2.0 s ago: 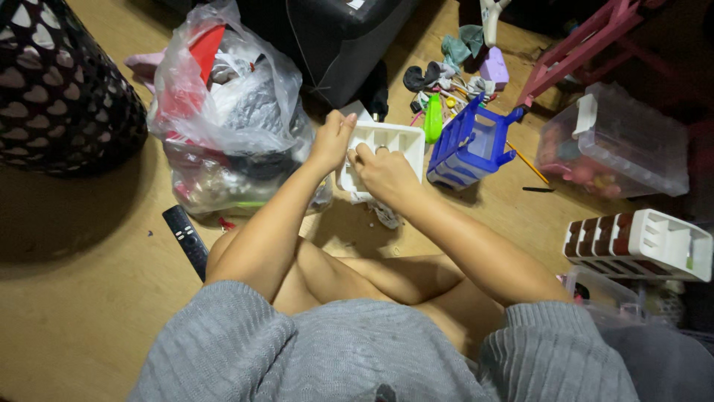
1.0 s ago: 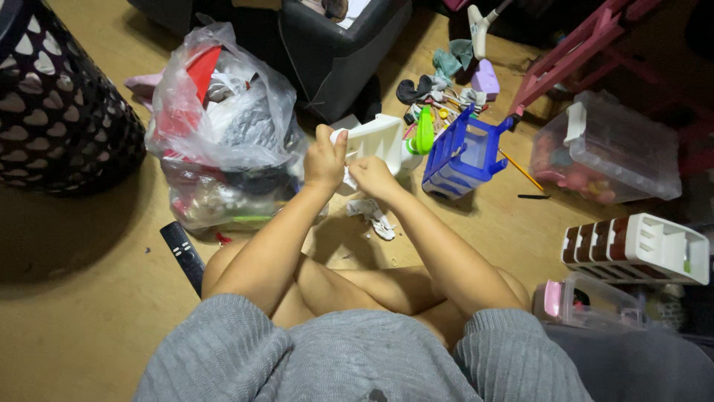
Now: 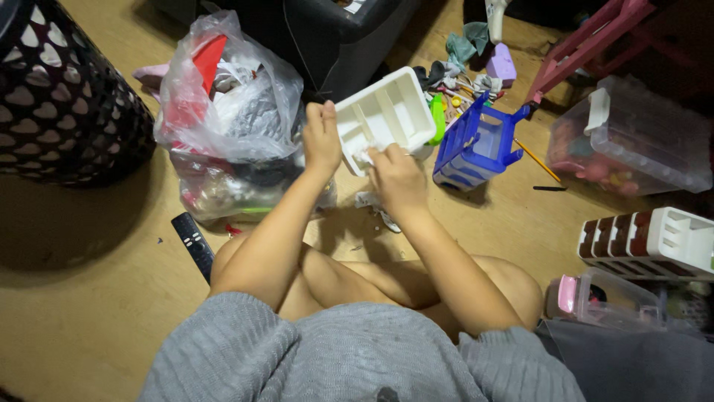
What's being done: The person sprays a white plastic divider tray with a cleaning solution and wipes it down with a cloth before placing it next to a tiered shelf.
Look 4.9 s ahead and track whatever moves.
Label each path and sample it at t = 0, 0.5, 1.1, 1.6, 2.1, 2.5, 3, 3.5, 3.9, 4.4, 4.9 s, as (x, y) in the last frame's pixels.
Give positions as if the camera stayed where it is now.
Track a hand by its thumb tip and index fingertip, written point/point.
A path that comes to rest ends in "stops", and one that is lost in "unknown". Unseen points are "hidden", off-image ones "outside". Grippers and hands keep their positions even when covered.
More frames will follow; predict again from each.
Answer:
white plastic divider tray: (384, 118) (365, 118) (398, 135) (394, 135) (383, 133) (373, 112) (368, 107) (373, 121) (377, 134) (365, 125) (361, 164)
crumpled white wiping cloth: (368, 157) (343, 162) (377, 163) (373, 165) (360, 166) (363, 158) (355, 151) (349, 166) (356, 171) (425, 172) (405, 149)
left hand: (331, 105)/(328, 116) (316, 114)/(311, 118) (359, 109)/(347, 116) (361, 109)/(347, 116) (354, 120)/(340, 120) (332, 107)/(322, 111) (335, 110)/(323, 112) (348, 117)/(334, 113) (349, 117)/(336, 115) (318, 99)/(312, 107) (352, 129)/(348, 116)
right hand: (372, 170)/(371, 151) (348, 172)/(342, 163) (386, 172)/(388, 170) (384, 178)/(373, 161) (362, 179)/(362, 177) (359, 163)/(368, 146) (358, 158)/(357, 143) (348, 159)/(342, 165) (359, 168)/(356, 175) (433, 177)/(424, 170) (408, 160)/(413, 141)

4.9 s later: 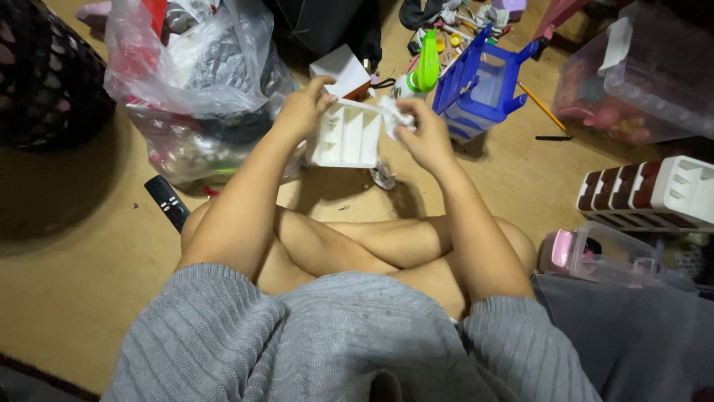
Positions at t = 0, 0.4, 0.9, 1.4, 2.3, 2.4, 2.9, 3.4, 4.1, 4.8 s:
white plastic divider tray: (347, 134) (362, 138) (389, 91) (368, 122) (374, 135) (371, 140) (360, 146) (375, 143) (386, 137) (392, 89)
crumpled white wiping cloth: (394, 115) (367, 98) (383, 33) (377, 65) (388, 87) (386, 90) (383, 97) (383, 91) (396, 84) (455, 78)
thin white stick: hidden hidden hidden hidden (405, 87) hidden hidden hidden hidden (478, 53)
left hand: (333, 95)/(328, 80) (357, 111)/(364, 90) (366, 57)/(372, 41) (368, 84)/(368, 78) (373, 106)/(377, 84) (372, 110)/(372, 91) (366, 116)/(380, 82) (381, 107)/(388, 77) (392, 111)/(386, 59) (347, 43)/(357, 47)
right hand: (398, 127)/(401, 104) (372, 100)/(368, 80) (433, 143)/(436, 132) (397, 158)/(401, 154) (409, 91)/(411, 87) (403, 94)/(406, 88) (400, 98)/(408, 69) (402, 95)/(399, 81) (401, 78)/(408, 74) (465, 82)/(472, 67)

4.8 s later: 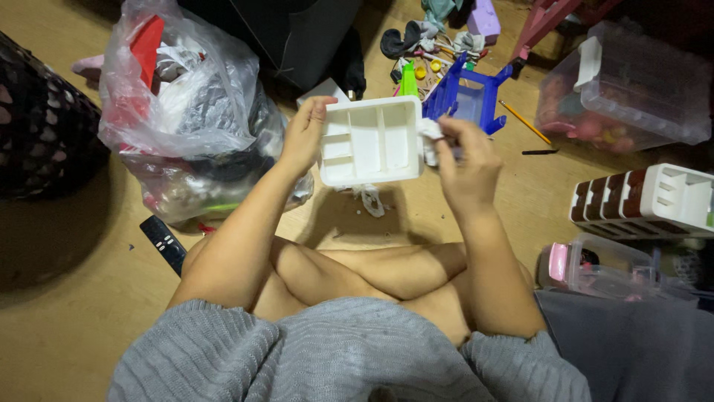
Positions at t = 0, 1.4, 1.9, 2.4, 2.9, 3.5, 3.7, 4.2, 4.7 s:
white plastic divider tray: (370, 141) (382, 144) (379, 138) (378, 142) (373, 142) (374, 132) (372, 126) (400, 141) (398, 171)
crumpled white wiping cloth: (430, 136) (414, 124) (404, 142) (405, 129) (402, 127) (399, 125) (398, 127) (425, 124) (404, 137)
left hand: (322, 102)/(334, 102) (360, 122)/(360, 113) (342, 109)/(341, 105) (339, 107)/(337, 108) (345, 114)/(340, 113) (334, 106)/(331, 104) (333, 110)/(330, 105) (372, 182)/(367, 121) (382, 143)/(387, 119)
right hand: (439, 139)/(445, 126) (414, 117)/(416, 118) (409, 138)/(409, 130) (410, 123)/(410, 112) (408, 112)/(409, 116) (402, 132)/(408, 136) (405, 126)/(407, 128) (436, 117)/(439, 115) (409, 141)/(407, 133)

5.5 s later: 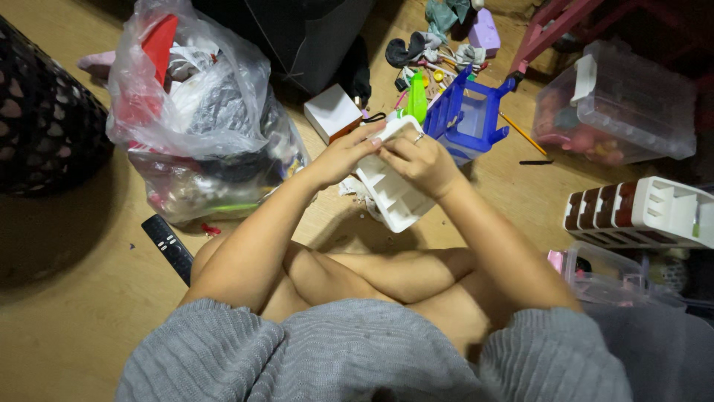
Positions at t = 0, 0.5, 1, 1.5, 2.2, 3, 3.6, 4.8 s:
white plastic divider tray: (396, 179) (397, 179) (394, 161) (401, 163) (397, 164) (394, 165) (390, 169) (385, 162)
crumpled white wiping cloth: hidden hidden hidden (411, 142) (401, 144) (387, 147) (380, 160) hidden
thin white stick: hidden hidden hidden (423, 139) (413, 140) (399, 142) (389, 149) hidden
left hand: (377, 142)/(384, 127) (384, 143)/(387, 127) (386, 135)/(380, 118) (378, 133)/(372, 119) (382, 141)/(381, 114) (375, 136)/(370, 106) (369, 158)/(370, 105) (381, 148)/(367, 102)
right hand: (391, 157)/(382, 151) (405, 152)/(414, 154) (410, 136)/(410, 135) (430, 141)/(426, 137) (391, 168)/(379, 168) (408, 148)/(399, 135) (411, 149)/(401, 142) (383, 160)/(382, 158)

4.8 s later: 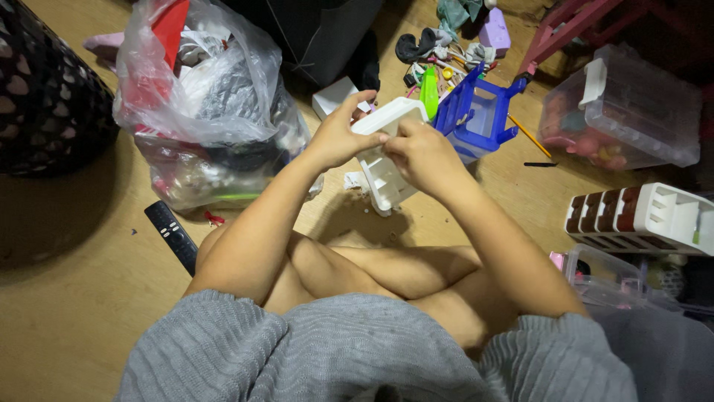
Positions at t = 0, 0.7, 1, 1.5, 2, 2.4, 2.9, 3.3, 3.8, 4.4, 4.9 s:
white plastic divider tray: (389, 156) (388, 164) (392, 159) (389, 162) (389, 161) (392, 162) (394, 156) (393, 146) (409, 116) (401, 142) (393, 144)
crumpled white wiping cloth: hidden (390, 145) (396, 135) (395, 139) (393, 136) (392, 134) (395, 140) (396, 144) (398, 149) (407, 119) hidden
left hand: (385, 141)/(372, 94) (385, 132)/(367, 97) (379, 122)/(364, 95) (381, 126)/(367, 97) (385, 123)/(372, 95) (387, 126)/(372, 117) (395, 128)/(376, 120) (398, 130)/(377, 116) (391, 122)/(373, 103) stops
right hand: (387, 154)/(387, 151) (418, 141)/(413, 141) (429, 146)/(425, 138) (422, 145)/(417, 142) (381, 157)/(376, 152) (418, 137)/(418, 131) (411, 138)/(419, 140) (409, 125)/(414, 121) (400, 141)/(398, 138) (423, 121)/(420, 116) (408, 122)/(411, 124)

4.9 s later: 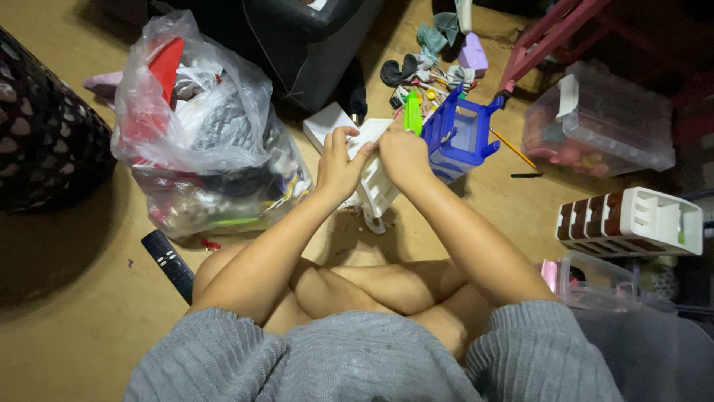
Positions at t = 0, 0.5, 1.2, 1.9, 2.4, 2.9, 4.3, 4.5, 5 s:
white plastic divider tray: (375, 166) (377, 165) (374, 167) (389, 152) (389, 151) (386, 150) (375, 149) (372, 149) (366, 152)
crumpled white wiping cloth: hidden hidden hidden (373, 148) (369, 148) (369, 147) (398, 175) (398, 174) (391, 173)
thin white stick: hidden hidden hidden (434, 130) (441, 143) hidden hidden hidden hidden
left hand: (371, 145)/(353, 133) (370, 146)/(351, 132) (370, 146)/(350, 130) (356, 134)/(346, 120) (351, 133)/(344, 118) (352, 133)/(345, 119) (342, 120)/(335, 106) (337, 117)/(332, 108) (326, 115)/(327, 113)
right hand: (388, 146)/(391, 147) (391, 139)/(392, 138) (376, 149)/(380, 152) (442, 138)/(440, 129) (453, 153)/(449, 137) (437, 153)/(427, 161) (406, 204)/(407, 187) (406, 213)/(422, 185) (417, 203)/(425, 203)

